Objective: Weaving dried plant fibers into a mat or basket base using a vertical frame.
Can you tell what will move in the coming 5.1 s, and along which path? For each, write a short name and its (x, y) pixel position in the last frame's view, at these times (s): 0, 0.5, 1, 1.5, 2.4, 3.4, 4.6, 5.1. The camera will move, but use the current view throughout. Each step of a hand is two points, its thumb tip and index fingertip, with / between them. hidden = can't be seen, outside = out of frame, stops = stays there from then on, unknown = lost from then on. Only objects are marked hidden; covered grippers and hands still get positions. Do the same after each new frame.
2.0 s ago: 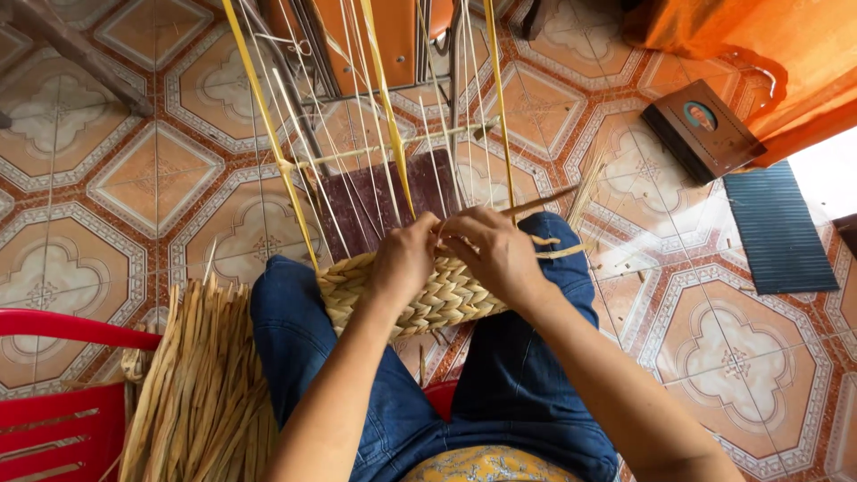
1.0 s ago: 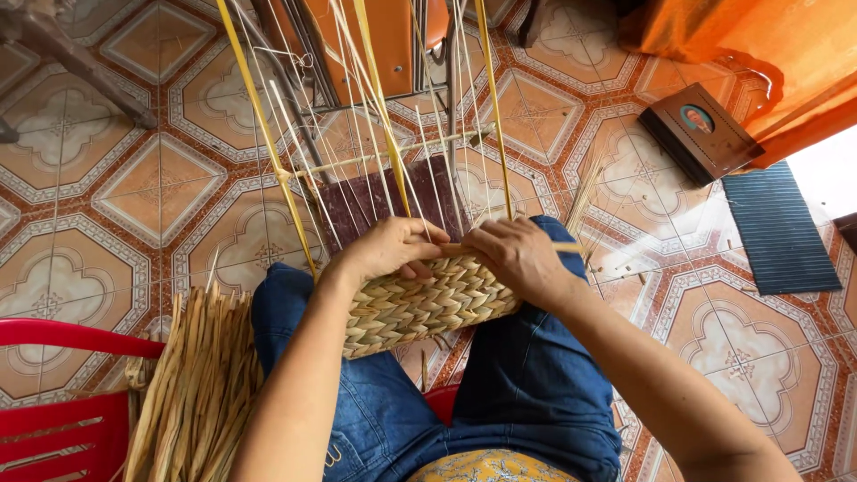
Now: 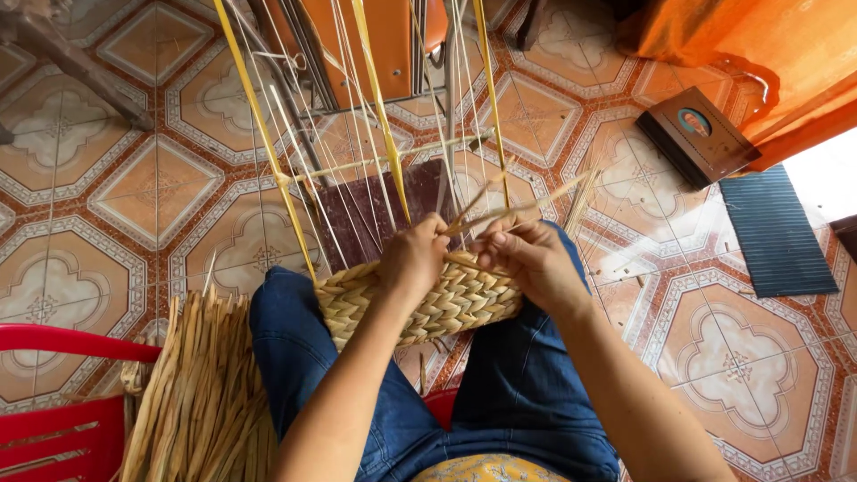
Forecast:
short dried fiber strand: (495, 216) (466, 249) (470, 250) (471, 232) (479, 246) (495, 221) (496, 266) (498, 244)
left hand: (444, 240)/(445, 240) (441, 243)/(447, 240) (452, 256)/(451, 224) (452, 247)/(452, 245) (437, 242)/(434, 234) (468, 241)/(459, 241) (459, 227)/(460, 221) (489, 248)/(490, 234)
right hand: (501, 231)/(491, 231) (480, 249)/(504, 246) (487, 265)/(492, 258) (464, 227)/(461, 220) (495, 249)/(509, 237) (486, 237)/(481, 220) (515, 237)/(521, 234) (517, 245)/(511, 236)

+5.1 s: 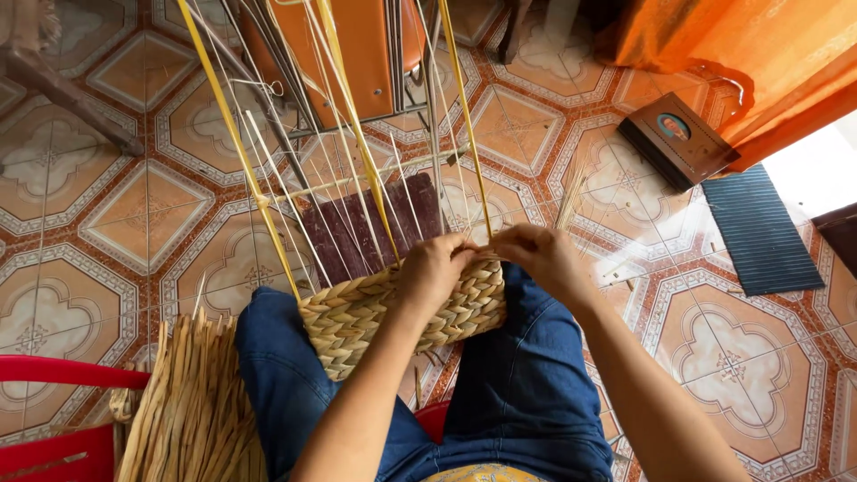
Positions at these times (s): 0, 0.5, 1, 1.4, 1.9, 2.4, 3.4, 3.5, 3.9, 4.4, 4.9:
short dried fiber strand: (482, 249) (466, 214) (490, 253) (490, 249) (477, 244) (476, 249) (511, 253) (511, 253) (491, 244) stops
thick dried fiber strand: hidden hidden hidden hidden (156, 379) (170, 316) (740, 204) (843, 184) (579, 287) (381, 365) (583, 251)
left hand: (473, 253)/(473, 239) (463, 237)/(463, 237) (469, 232)/(471, 236) (359, 264)/(361, 245) (153, 392)/(144, 386) (170, 355)/(160, 351) (447, 265)/(447, 259) (462, 251)/(461, 245) (474, 239)/(468, 240) (474, 255)/(471, 255) (469, 230)/(467, 225)
right hand: (500, 249)/(495, 240) (481, 243)/(487, 241) (508, 240)/(513, 237) (503, 244)/(507, 238) (493, 244)/(492, 235) (492, 248)/(491, 239) (601, 214)/(601, 210) (584, 220)/(585, 215) (501, 240)/(498, 231) (476, 246)/(486, 238) (500, 267)/(505, 258)

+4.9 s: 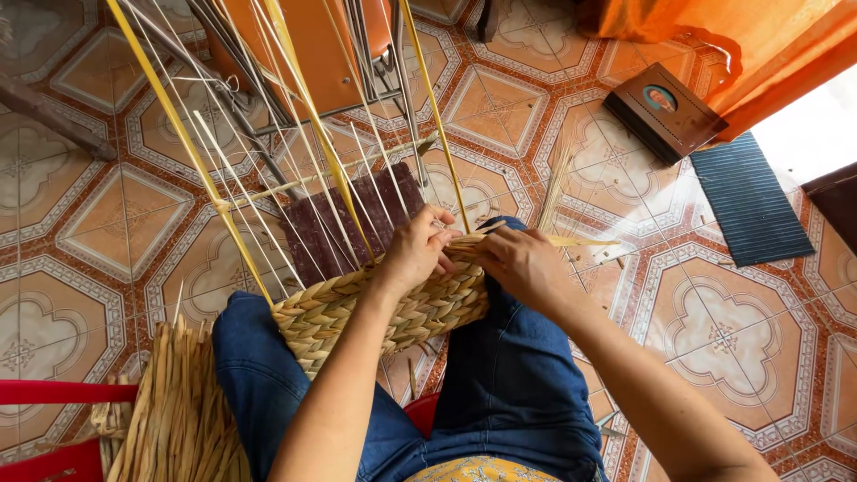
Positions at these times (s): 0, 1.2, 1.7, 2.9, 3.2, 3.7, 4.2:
short dried fiber strand: (469, 241) (486, 172) (450, 166) (510, 211) (526, 183) (463, 158) (471, 174)
thick dried fiber strand: (562, 241) (508, 252) (510, 259) (513, 261) (528, 262) (550, 254) (573, 246)
left hand: (446, 226)/(443, 221) (462, 228)/(456, 235) (457, 225)/(460, 221) (477, 226)/(475, 209) (476, 227)/(474, 219) (468, 218)/(468, 219) (448, 231)/(456, 215)
right hand: (479, 263)/(484, 253) (468, 221)/(454, 197) (488, 212)/(480, 194) (525, 197)/(513, 197) (511, 206)/(506, 193) (482, 247)/(478, 227) (474, 223)/(478, 209)

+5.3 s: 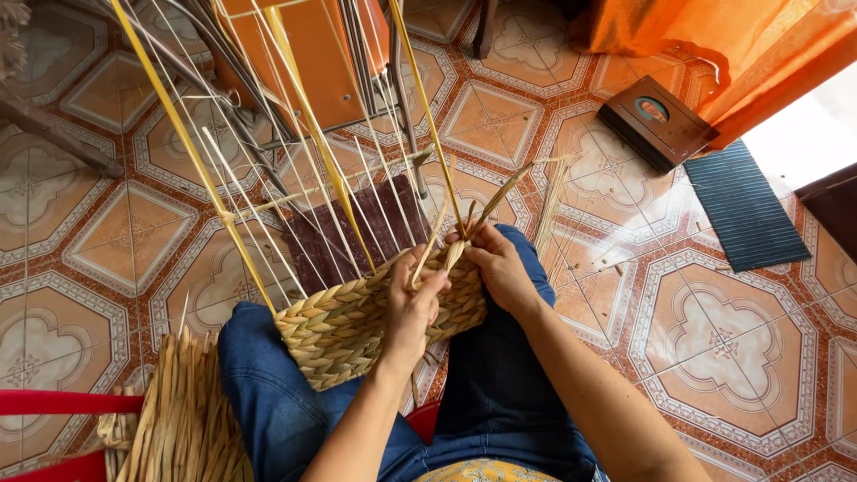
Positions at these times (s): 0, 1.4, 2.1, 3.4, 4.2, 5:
short dried fiber strand: (502, 194) (479, 295) (357, 227) hidden hidden hidden
thick dried fiber strand: (428, 254) (424, 352) (428, 357) (397, 321) (445, 353) (443, 354)
left hand: (444, 273)/(432, 256) (437, 245)/(441, 239) (429, 248)/(425, 228) (435, 239)/(428, 242) (382, 392)/(383, 380) (190, 354)/(188, 352)
right hand: (468, 247)/(459, 228) (455, 236)/(451, 227) (443, 237)/(443, 236) (446, 237)/(449, 230) stops

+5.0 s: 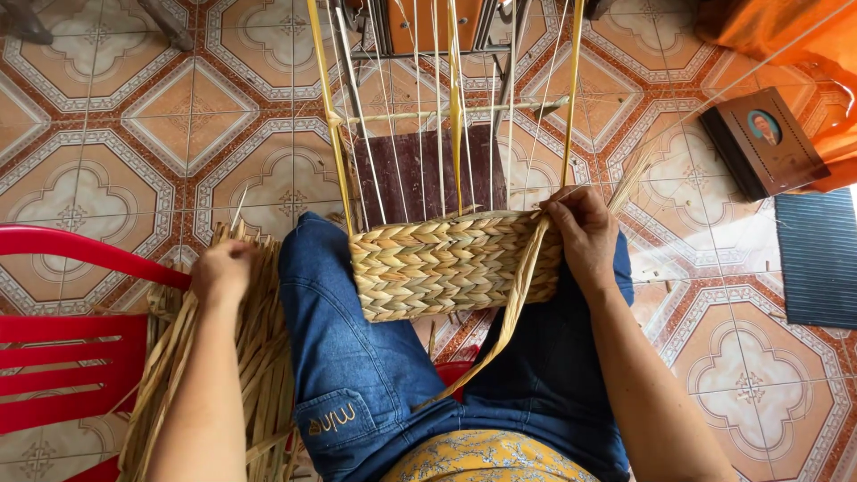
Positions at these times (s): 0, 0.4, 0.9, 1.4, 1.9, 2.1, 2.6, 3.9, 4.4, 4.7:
thick dried fiber strand: (509, 321) (505, 321) (500, 320) (510, 318) (502, 317) (412, 358) (415, 141) (368, 207) (377, 189) (411, 181)
thin dried fiber strand: (221, 248) (145, 286) (385, 239) (377, 224) (383, 214) (381, 218) (338, 234) (376, 234) (362, 197) (356, 193)
left hand: (249, 251)/(247, 249) (109, 121)/(93, 110) (551, 211)/(544, 208) (539, 212)/(535, 203) (535, 231)/(524, 205) (496, 235)/(515, 210) (515, 197)/(500, 193) (492, 237)/(482, 216) (522, 224)/(512, 210) (500, 180)/(502, 179)
right hand: (552, 205)/(556, 204) (553, 202)/(557, 201) (553, 206)/(555, 201) (559, 226)/(563, 221) (549, 189)/(550, 186) (559, 183)/(555, 184) (523, 203)/(529, 196) (535, 193)/(533, 187) (508, 207)/(509, 200) (516, 207)/(516, 198)

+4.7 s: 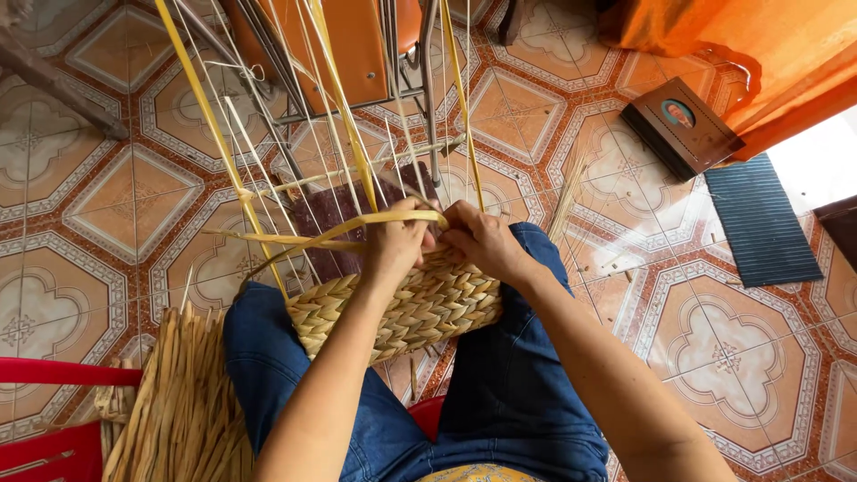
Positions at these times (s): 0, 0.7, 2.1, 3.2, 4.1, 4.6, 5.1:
thick dried fiber strand: (341, 229) (235, 294) (421, 136) (275, 302) (191, 212) (292, 166) (317, 182)
thin dried fiber strand: (288, 252) (413, 266) (281, 319) (268, 314) (314, 326) (390, 292) (399, 272)
left hand: (426, 212)/(430, 210) (403, 251)/(391, 223) (431, 230)/(431, 232) (395, 269)/(388, 257) (350, 224)/(387, 211) (378, 269)/(371, 267) (387, 278)/(376, 275)
right hand: (448, 234)/(447, 225) (438, 241)/(436, 235) (438, 234)/(439, 234) (415, 266)/(408, 249) (417, 241)/(415, 236) (409, 242)/(410, 241) (410, 237)/(414, 236)

